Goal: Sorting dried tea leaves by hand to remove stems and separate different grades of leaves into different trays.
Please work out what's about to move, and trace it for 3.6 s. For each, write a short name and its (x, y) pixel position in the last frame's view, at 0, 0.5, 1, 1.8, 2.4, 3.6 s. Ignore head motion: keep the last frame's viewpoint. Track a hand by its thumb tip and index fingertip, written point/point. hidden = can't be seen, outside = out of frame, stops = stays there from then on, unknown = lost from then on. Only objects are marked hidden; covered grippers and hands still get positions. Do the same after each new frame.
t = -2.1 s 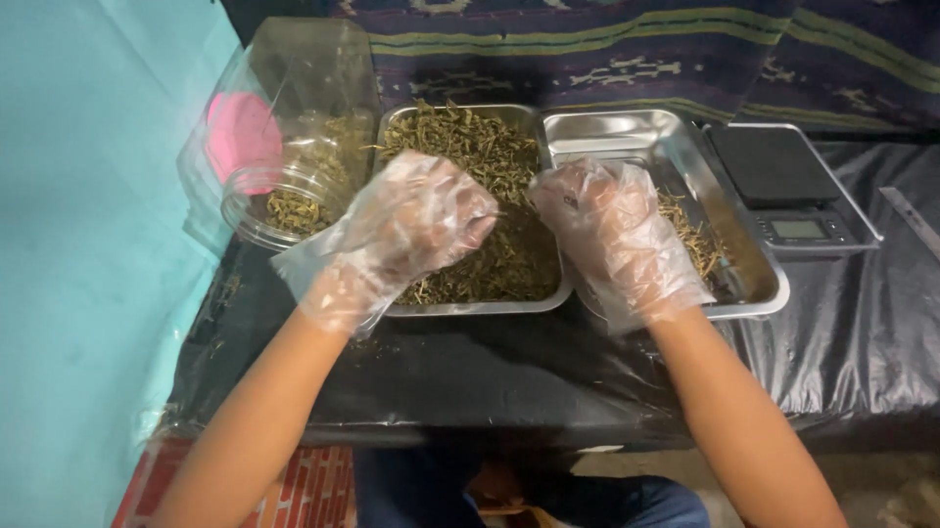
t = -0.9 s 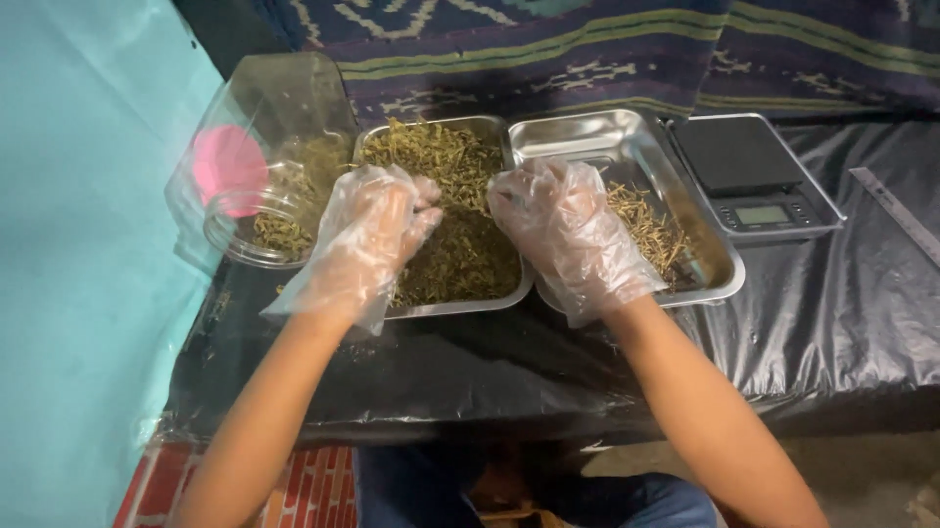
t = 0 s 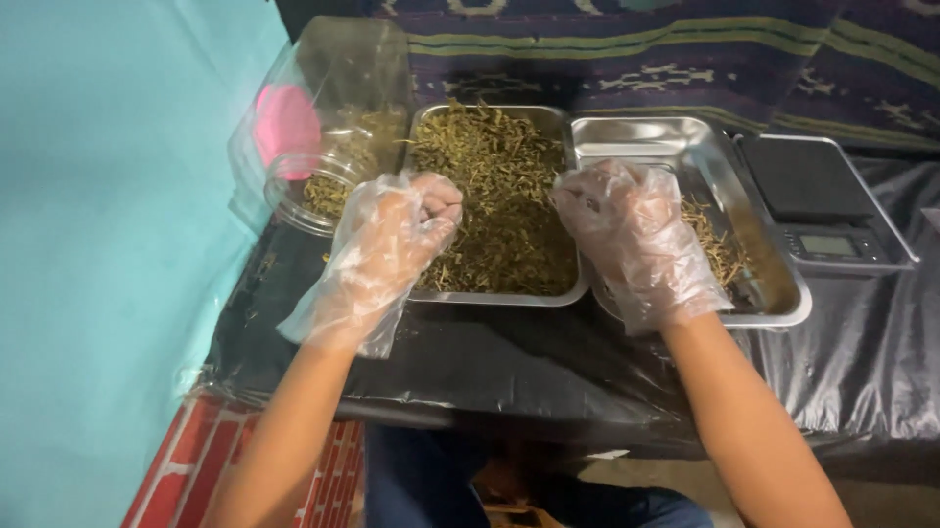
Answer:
left hand: (459, 205)/(457, 203) (355, 209)/(331, 225) (486, 222)/(464, 189) (453, 203)/(448, 210) (360, 220)/(333, 235) (447, 206)/(443, 213)
right hand: (556, 191)/(561, 189) (554, 197)/(566, 198) (565, 210)/(565, 198) (571, 206)/(568, 198) (546, 228)/(556, 218) (547, 214)/(565, 218)

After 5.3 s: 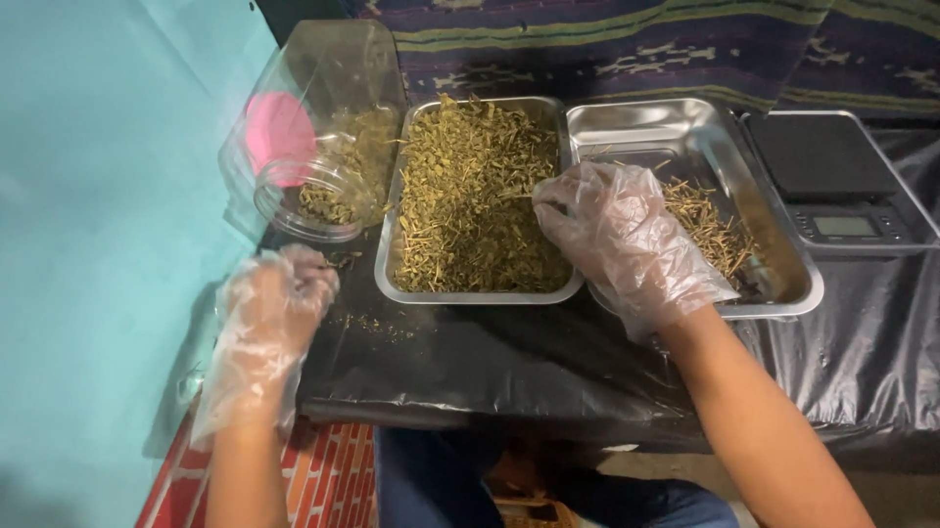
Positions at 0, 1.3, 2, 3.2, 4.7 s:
left hand: (304, 265)/(299, 247) (358, 203)/(333, 239) (494, 235)/(504, 202) (479, 201)/(496, 216) (450, 142)/(473, 143)
right hand: (558, 222)/(543, 203) (521, 204)/(538, 200) (533, 204)/(543, 195) (526, 225)/(540, 215) (460, 241)/(467, 209)

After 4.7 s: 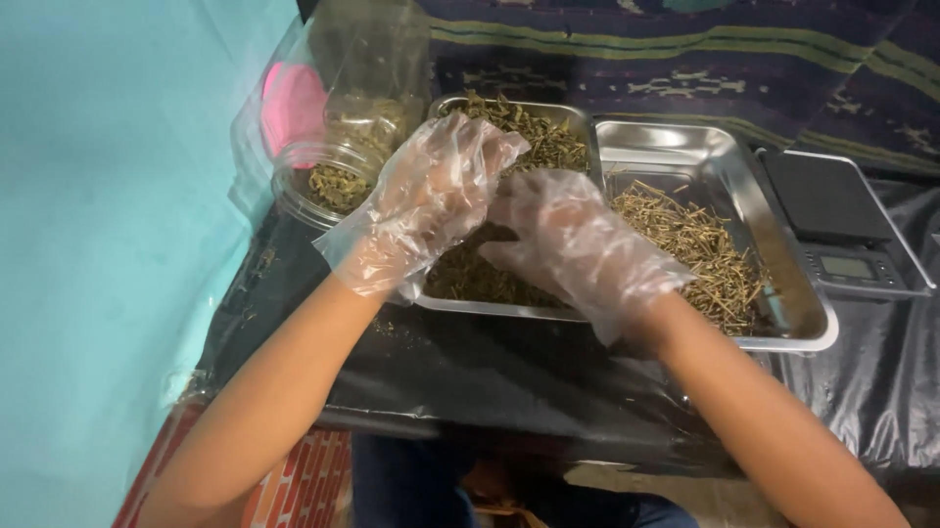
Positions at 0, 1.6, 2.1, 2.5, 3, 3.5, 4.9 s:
left hand: (491, 145)/(520, 150) (482, 139)/(505, 140) (489, 143)/(512, 136) (495, 146)/(519, 135) (492, 156)/(514, 139) (505, 159)/(530, 141) (521, 186)/(553, 174)
right hand: (486, 250)/(493, 217) (558, 251)/(558, 244) (544, 237)/(546, 226) (547, 229)/(549, 224) (538, 251)/(541, 237) (547, 215)/(550, 196) (585, 185)/(558, 188)

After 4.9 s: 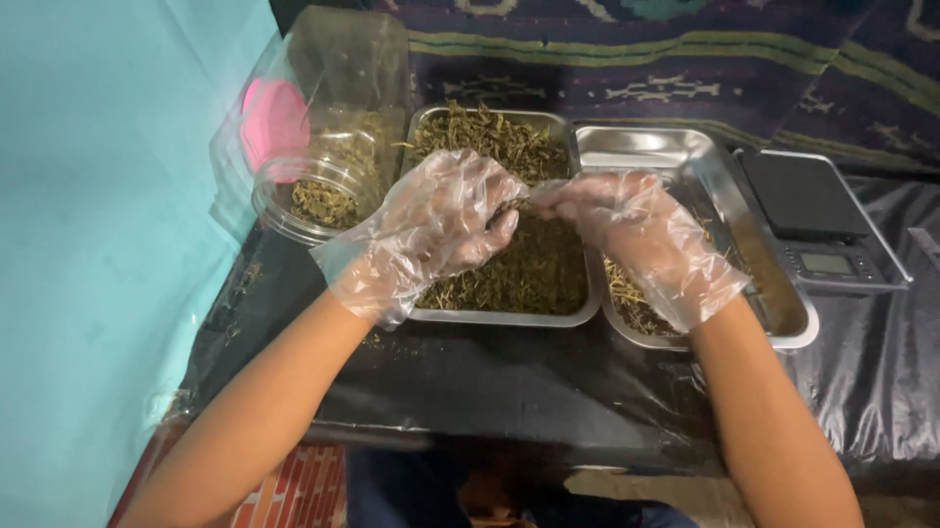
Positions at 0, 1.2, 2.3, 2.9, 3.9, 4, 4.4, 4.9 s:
pinch of dried tea leaves: (513, 207) (518, 205) (505, 211) (332, 214) hidden hidden hidden hidden
left hand: (500, 192)/(530, 179) (488, 200)/(486, 194) (520, 205)/(492, 215) (359, 230)/(344, 227) (535, 184)/(534, 160) (508, 197)/(503, 168) (476, 178)/(486, 161) (465, 173)/(481, 177)
right hand: (563, 189)/(538, 193) (549, 228)/(529, 202) (540, 221)/(521, 174) (550, 250)/(524, 182) (548, 218)/(549, 198) (540, 236)/(533, 210) (546, 215)/(542, 212) (538, 227)/(535, 207)

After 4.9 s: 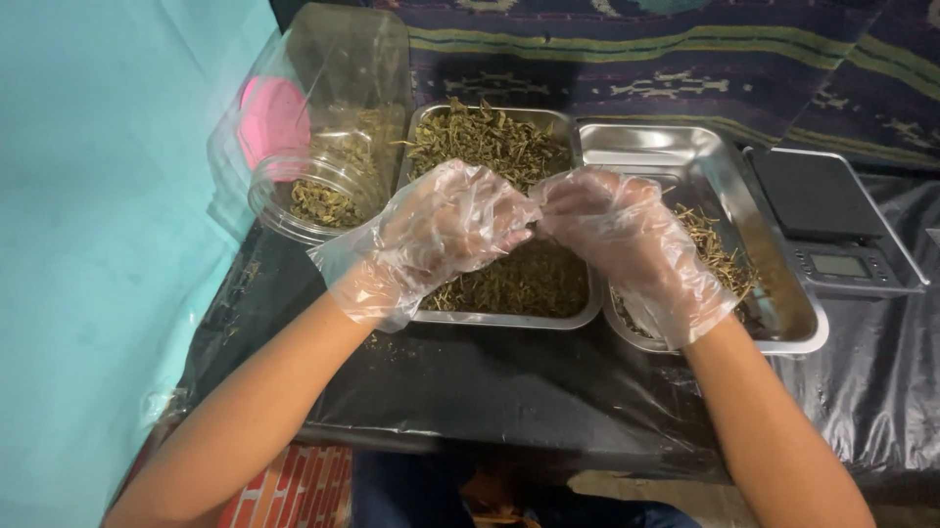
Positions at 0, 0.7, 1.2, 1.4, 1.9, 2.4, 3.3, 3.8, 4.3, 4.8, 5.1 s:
left hand: (463, 169)/(478, 173) (462, 155)/(484, 167) (466, 169)/(485, 168) (441, 157)/(474, 163) (458, 157)/(476, 155) (448, 168)/(466, 147) (459, 209)/(488, 198) (503, 236)/(519, 227) (526, 235)/(524, 225) (485, 231)/(491, 213) (344, 237)/(332, 225)
right hand: (536, 224)/(534, 204) (605, 176)/(617, 174) (606, 187)/(614, 188) (548, 242)/(537, 234) (546, 226)/(547, 224) (527, 264)/(532, 257) (521, 242)/(521, 221) (511, 252)/(513, 232) (538, 210)/(550, 196) (545, 199)/(552, 185) (530, 195)/(542, 194)

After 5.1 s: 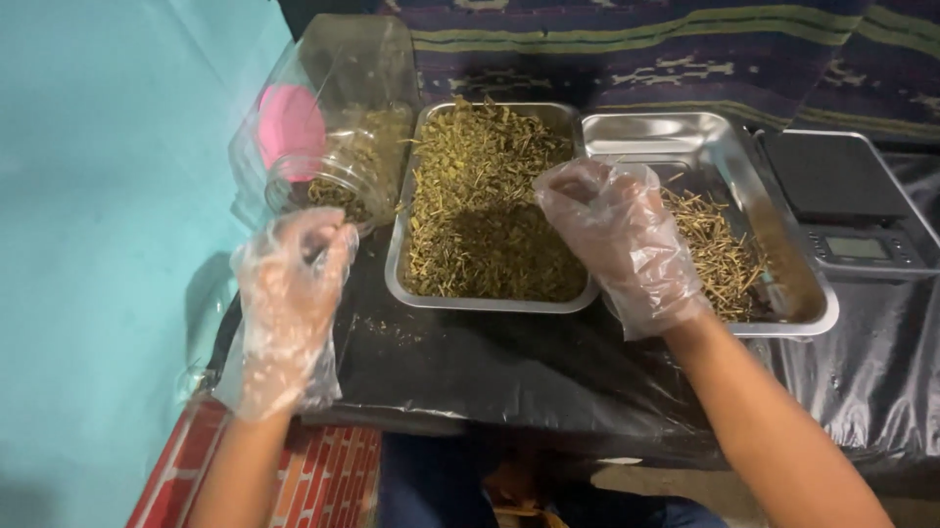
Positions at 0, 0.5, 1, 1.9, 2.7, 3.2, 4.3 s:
left hand: (352, 232)/(340, 221) (363, 211)/(340, 222) (406, 227)/(405, 222) (507, 176)/(516, 172) (350, 227)/(350, 216) (440, 231)/(444, 229) (387, 259)/(377, 257)
right hand: (525, 185)/(538, 185) (525, 187)/(533, 195) (537, 202)/(534, 207) (539, 202)/(532, 195) (528, 209)/(530, 207) (531, 214)/(524, 208) (533, 217)/(527, 212)

